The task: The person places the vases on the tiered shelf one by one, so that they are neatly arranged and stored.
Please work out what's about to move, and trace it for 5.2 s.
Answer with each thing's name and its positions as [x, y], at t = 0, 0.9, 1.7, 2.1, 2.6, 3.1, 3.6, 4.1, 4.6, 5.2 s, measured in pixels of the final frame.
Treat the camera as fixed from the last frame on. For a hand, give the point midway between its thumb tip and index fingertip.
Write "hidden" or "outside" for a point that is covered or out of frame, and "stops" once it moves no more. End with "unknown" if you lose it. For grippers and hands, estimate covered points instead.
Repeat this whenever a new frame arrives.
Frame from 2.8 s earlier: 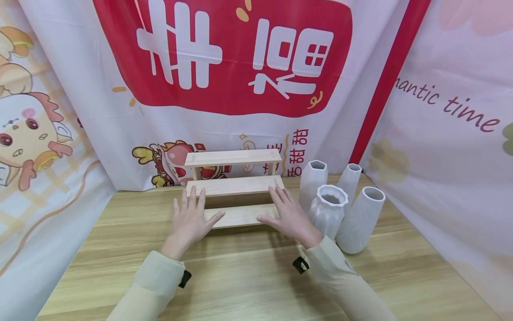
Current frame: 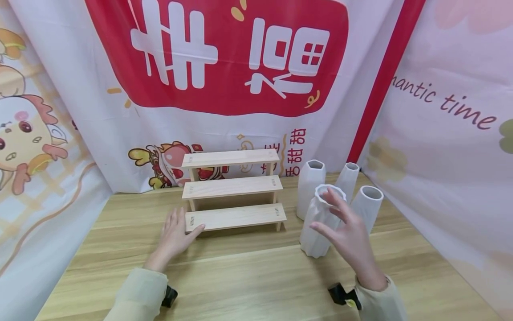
white ribbed vase with scalloped rim: [321, 222] [321, 222] [321, 222] [320, 222] [319, 223] [319, 222] [317, 218] [310, 211] [301, 206] [286, 202]
right hand: [314, 206] [335, 201] [327, 201] [324, 202] [324, 201] [323, 201] [320, 197] [313, 189] [302, 183] [287, 179]

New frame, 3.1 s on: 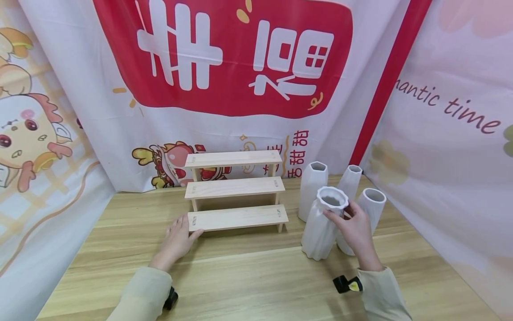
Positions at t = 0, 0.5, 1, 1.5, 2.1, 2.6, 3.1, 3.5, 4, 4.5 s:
white ribbed vase with scalloped rim: [323, 224] [321, 219] [315, 212] [305, 207] [291, 203] [281, 199] [267, 200] [257, 199] [249, 196] [240, 192]
right hand: [326, 203] [323, 199] [316, 190] [306, 185] [290, 180] [279, 177] [264, 176] [254, 174] [245, 171] [237, 168]

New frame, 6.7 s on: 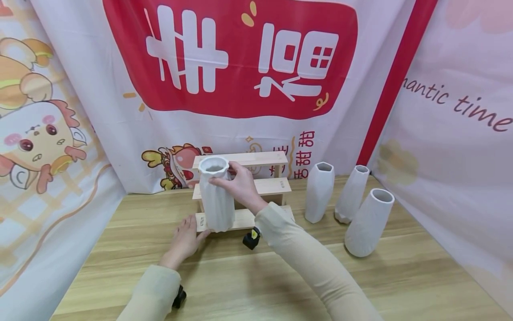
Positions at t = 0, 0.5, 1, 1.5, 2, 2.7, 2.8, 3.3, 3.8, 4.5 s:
right hand: [212, 171] [211, 172] [211, 172] [212, 172] [220, 172] [239, 172] [243, 172] [256, 177] [270, 179] [290, 180]

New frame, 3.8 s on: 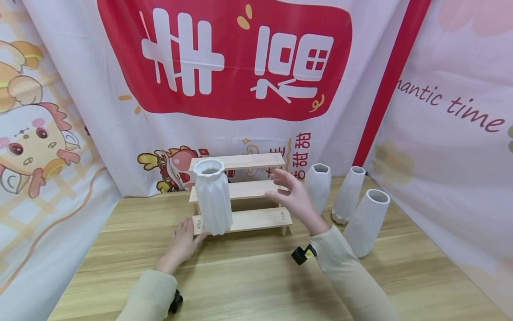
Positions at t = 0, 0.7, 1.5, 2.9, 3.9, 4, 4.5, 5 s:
right hand: [266, 181] [286, 181] [320, 177] [368, 177] [374, 189] [374, 190] [371, 196] [370, 197]

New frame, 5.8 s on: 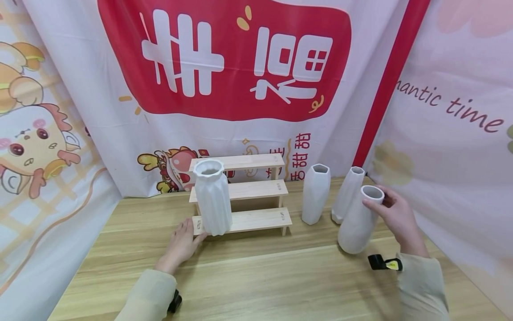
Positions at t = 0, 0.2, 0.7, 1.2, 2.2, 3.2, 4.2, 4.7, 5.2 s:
white tapered textured vase with round mouth: [359, 220] [356, 217] [346, 212] [332, 205] [306, 197] [282, 195] [265, 196] stops
right hand: [364, 192] [361, 189] [348, 182] [329, 177] [302, 167] [277, 166] [259, 168] stops

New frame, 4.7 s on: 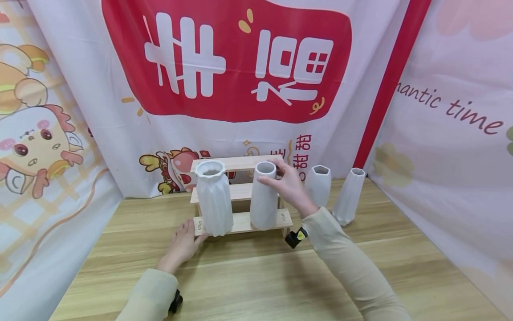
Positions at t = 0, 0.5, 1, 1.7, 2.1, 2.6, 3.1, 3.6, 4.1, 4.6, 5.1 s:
right hand: [257, 169] [257, 168] [257, 168] [259, 167] [266, 165] [278, 166] [291, 165] [308, 162] [318, 165] [320, 168] [319, 171]

